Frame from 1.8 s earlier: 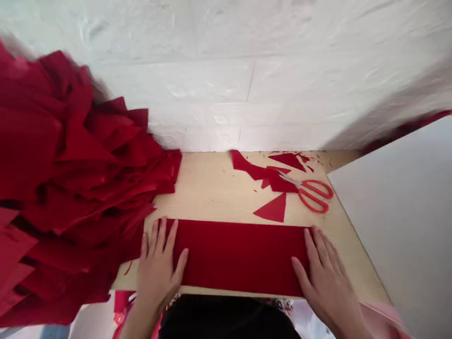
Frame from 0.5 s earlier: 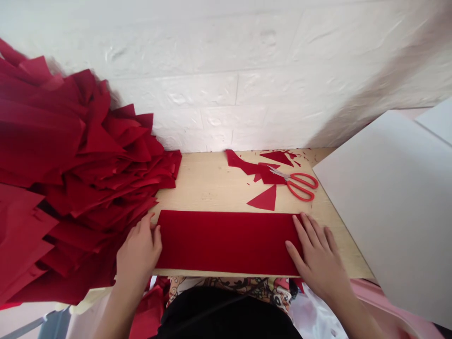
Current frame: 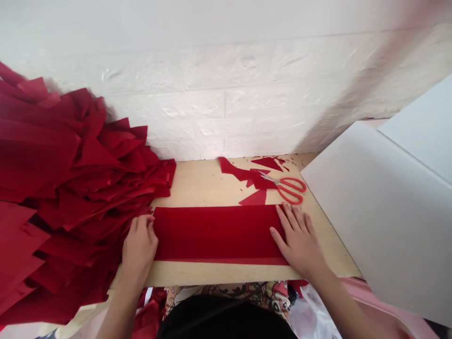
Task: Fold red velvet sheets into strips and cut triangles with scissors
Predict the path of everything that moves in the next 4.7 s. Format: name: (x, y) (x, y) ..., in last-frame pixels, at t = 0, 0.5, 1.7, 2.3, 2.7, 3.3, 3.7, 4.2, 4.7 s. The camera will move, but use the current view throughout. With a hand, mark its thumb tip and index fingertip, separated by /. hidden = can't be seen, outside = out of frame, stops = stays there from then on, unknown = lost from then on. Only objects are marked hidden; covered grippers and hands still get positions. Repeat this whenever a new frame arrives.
red velvet sheet: (219, 234) (227, 234) (223, 221) stops
left hand: (150, 223)/(155, 221) (166, 226)/(166, 219) (225, 242)/(229, 239) (225, 242)/(228, 239) (228, 244)/(228, 235) (180, 215)/(173, 197) stops
right hand: (274, 228)/(277, 204) (279, 257)/(273, 229) (287, 246)/(278, 236) (280, 240)/(277, 227) (268, 222)/(272, 198) (267, 220)/(277, 197) stops

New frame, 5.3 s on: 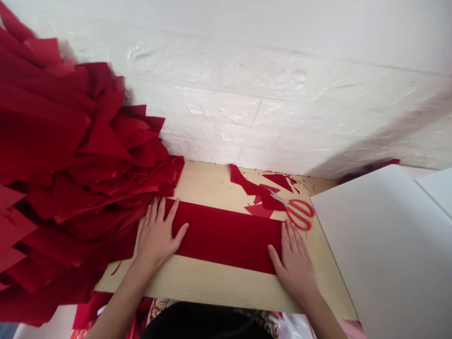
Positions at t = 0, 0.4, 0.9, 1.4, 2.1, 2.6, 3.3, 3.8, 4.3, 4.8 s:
red velvet sheet: (225, 235) (226, 237) (229, 239) (229, 239) (223, 239) (220, 239) (209, 237) (214, 239) (208, 237) (203, 235)
left hand: (183, 220)/(176, 198) (182, 220)/(173, 197) (182, 220)/(172, 198) (146, 243)/(143, 233) (144, 244)/(133, 236) (135, 249)/(128, 240) (123, 240)/(113, 230) (175, 252)/(164, 237) (129, 245)/(106, 229) (158, 251)/(176, 249)
right hand: (271, 242)/(285, 220) (270, 243)/(288, 221) (272, 244)/(290, 222) (326, 284)/(320, 270) (316, 280)/(312, 272) (298, 271)/(298, 262) (279, 268)/(280, 258) (274, 264)/(279, 253) (270, 272)/(277, 253) (250, 272)/(248, 258)

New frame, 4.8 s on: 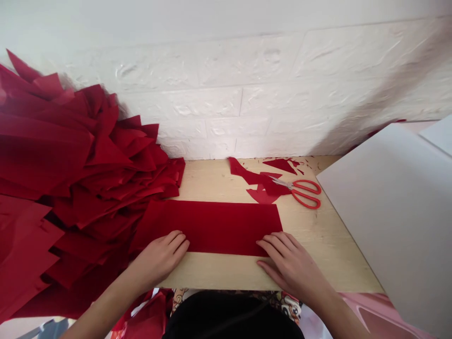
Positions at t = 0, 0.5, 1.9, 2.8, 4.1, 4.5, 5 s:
red velvet sheet: (212, 227) (219, 229) (234, 230) (234, 232) (234, 231) stops
left hand: (172, 246)/(189, 243) (194, 244)/(197, 247) (171, 233)/(171, 239) (161, 247)/(165, 242) (156, 244)/(153, 238) (158, 237)/(155, 236) (162, 235)/(157, 235)
right hand: (261, 256)/(258, 244) (252, 248)/(245, 242) (300, 234)/(298, 236) (310, 237)/(310, 240) (324, 247)/(310, 243) (319, 242)/(314, 244) (317, 239)/(317, 249)

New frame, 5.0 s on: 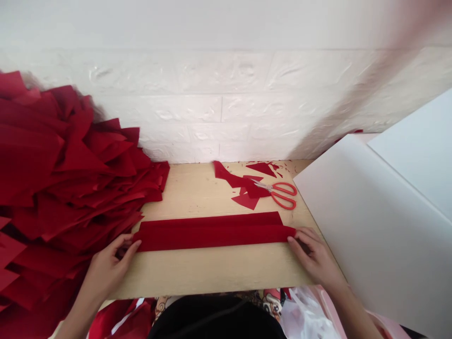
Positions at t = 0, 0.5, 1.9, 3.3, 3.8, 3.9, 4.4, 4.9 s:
red velvet sheet: (212, 232) (212, 232) (214, 235) (214, 234) (213, 234) (212, 236) (215, 248) (207, 264)
left hand: (140, 242)/(136, 242) (139, 242)/(137, 241) (139, 233)/(138, 240) (140, 230)/(138, 237) (232, 226)/(234, 215) (242, 227)/(243, 216) (242, 233)/(239, 237) (244, 210)/(245, 205)
right hand: (289, 236)/(290, 245) (290, 236)/(286, 238) (288, 233)/(286, 242) (287, 226)/(288, 227) (288, 225)/(288, 227) (289, 225)/(288, 227) (289, 225)/(281, 224) (264, 214)/(266, 229)

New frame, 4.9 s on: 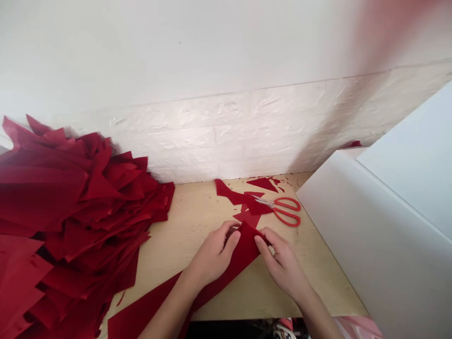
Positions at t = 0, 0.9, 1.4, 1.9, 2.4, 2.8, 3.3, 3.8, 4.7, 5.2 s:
red velvet sheet: (201, 287) (198, 290) (195, 295) (197, 307) (172, 306) (171, 306) (169, 299) (165, 301) (168, 296) (172, 309)
left hand: (237, 231)/(241, 225) (238, 233)/(240, 241) (234, 231)/(242, 233) (236, 237)/(245, 238) (233, 239)/(242, 238) (232, 237)/(240, 239) (234, 236)/(242, 240) (233, 237)/(238, 247) (221, 231)/(224, 245) (229, 240)/(228, 259)
right hand: (255, 234)/(260, 250) (254, 240)/(248, 238) (244, 231)/(241, 231) (246, 235)/(241, 231) (242, 235)/(238, 234) (241, 238)/(235, 235) (243, 234)/(238, 234) (238, 237)/(235, 235) (243, 244)/(244, 251) (253, 260)/(258, 265)

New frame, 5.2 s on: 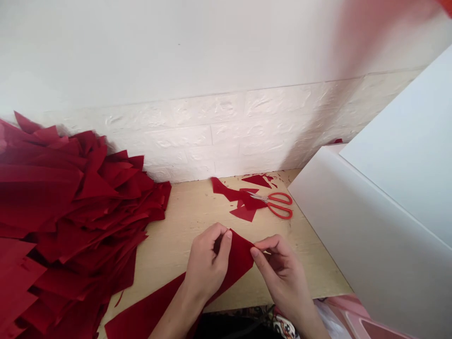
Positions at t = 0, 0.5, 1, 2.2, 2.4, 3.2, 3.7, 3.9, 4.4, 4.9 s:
red velvet sheet: (178, 296) (180, 294) (180, 295) (208, 260) (205, 261) (197, 255) (198, 245) (198, 245) (202, 244) (210, 246)
left hand: (229, 230)/(229, 248) (240, 241)/(244, 251) (247, 239)/(242, 252) (170, 251)/(167, 264) (154, 251)/(158, 256) (282, 287)/(271, 244) (246, 262)/(250, 236) (209, 249)/(213, 227) (147, 224)/(156, 215) (168, 237)/(173, 225)
right hand: (252, 247)/(256, 252) (257, 249)/(252, 228) (235, 243)/(259, 261) (266, 228)/(270, 243) (264, 230)/(269, 244) (265, 232)/(263, 238) (263, 229)/(267, 239) (262, 229)/(269, 242) (262, 229)/(268, 242) (270, 230)/(277, 244)

